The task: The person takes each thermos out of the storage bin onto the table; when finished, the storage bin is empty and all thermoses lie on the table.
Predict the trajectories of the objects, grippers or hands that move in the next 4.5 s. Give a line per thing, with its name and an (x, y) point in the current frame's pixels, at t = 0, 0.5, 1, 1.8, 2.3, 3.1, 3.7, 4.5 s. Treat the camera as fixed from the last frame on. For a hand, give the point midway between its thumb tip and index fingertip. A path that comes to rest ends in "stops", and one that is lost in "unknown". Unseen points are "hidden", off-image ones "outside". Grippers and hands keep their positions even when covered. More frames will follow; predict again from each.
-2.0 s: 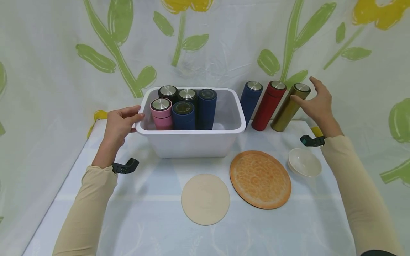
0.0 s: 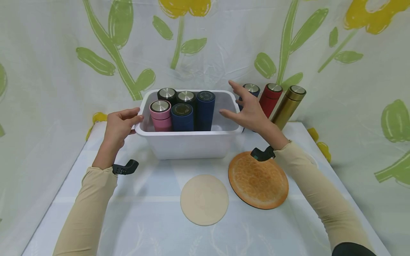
blue thermos with dark lid: (205, 112) (205, 112) (204, 111) (209, 112) (212, 108) (233, 103) (260, 103) (301, 109)
right hand: (224, 96) (206, 95) (200, 97) (206, 100) (215, 98) (243, 98) (277, 101) (322, 107)

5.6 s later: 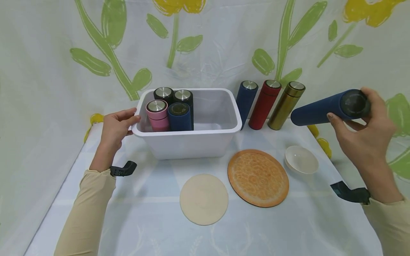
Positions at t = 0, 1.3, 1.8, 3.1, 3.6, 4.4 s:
blue thermos with dark lid: (329, 110) (315, 110) (308, 113) (305, 109) stops
right hand: (344, 103) (326, 95) (321, 96) (321, 86) (327, 81) (304, 83)

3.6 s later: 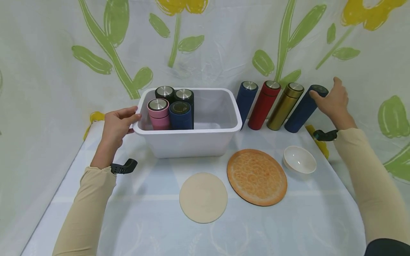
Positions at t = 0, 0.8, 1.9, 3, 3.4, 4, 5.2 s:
blue thermos with dark lid: (181, 116) (181, 116) (181, 116) (181, 114) (179, 114) (186, 113) (233, 90)
right hand: (326, 82) (303, 84) (223, 113) (178, 110) (176, 111) (182, 107) (242, 77)

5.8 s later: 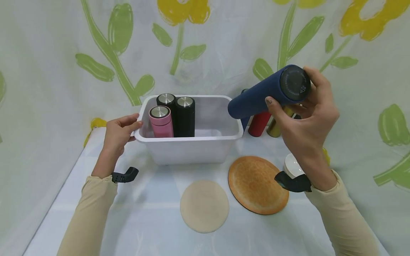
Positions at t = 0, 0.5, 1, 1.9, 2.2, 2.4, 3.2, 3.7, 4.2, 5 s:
blue thermos with dark lid: (268, 93) (284, 98) (278, 110) (255, 127) (252, 129) (250, 128) (248, 128) (251, 123) stops
right hand: (285, 83) (301, 86) (291, 96) (261, 111) (257, 112) (255, 111) (253, 111) (256, 109) (253, 102) (225, 100)

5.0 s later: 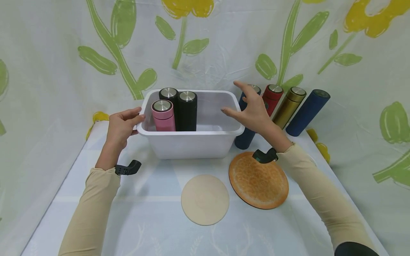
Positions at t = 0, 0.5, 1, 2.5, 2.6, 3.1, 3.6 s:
black thermos with silver lid: (187, 111) (187, 111) (187, 111) (198, 110) (200, 108) (208, 103) (222, 101)
right hand: (227, 95) (211, 95) (193, 97) (196, 97) (199, 96) (211, 94) (228, 95)

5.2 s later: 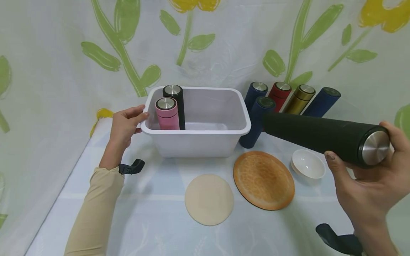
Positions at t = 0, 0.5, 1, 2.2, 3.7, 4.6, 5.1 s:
black thermos with silver lid: (324, 136) (326, 134) (304, 128) (282, 123) stops
right hand: (348, 141) (346, 135) (318, 120) (290, 105) (292, 96) (232, 102) (202, 109)

